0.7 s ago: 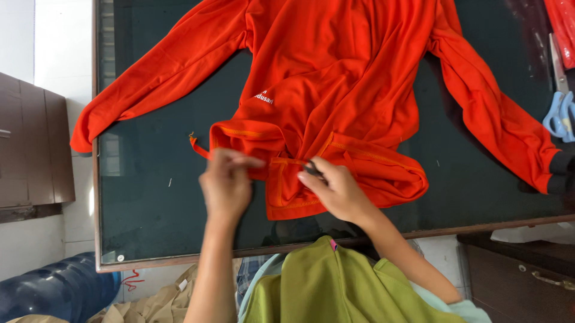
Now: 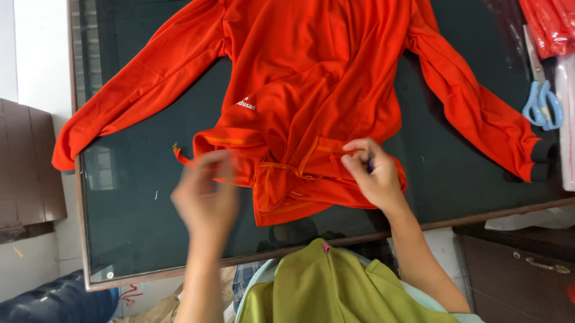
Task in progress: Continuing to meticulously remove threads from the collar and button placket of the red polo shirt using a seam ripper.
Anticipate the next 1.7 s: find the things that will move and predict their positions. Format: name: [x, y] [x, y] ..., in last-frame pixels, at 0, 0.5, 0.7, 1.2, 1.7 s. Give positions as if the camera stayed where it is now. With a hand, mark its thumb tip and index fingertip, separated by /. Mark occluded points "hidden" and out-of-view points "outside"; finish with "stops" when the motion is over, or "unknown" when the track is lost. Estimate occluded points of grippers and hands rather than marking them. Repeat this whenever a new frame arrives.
small dark seam ripper (thread snips): [369, 164] [361, 162] [349, 158] [340, 160] [318, 167]
left hand: [232, 166]/[231, 161] [321, 147]/[313, 136] [323, 152]/[314, 134] [316, 160]/[316, 153] [295, 152]/[298, 152]
right hand: [346, 163]/[345, 153] [339, 163]/[339, 154] [327, 158]/[328, 149] [318, 164]/[317, 163] [308, 172]/[308, 166]

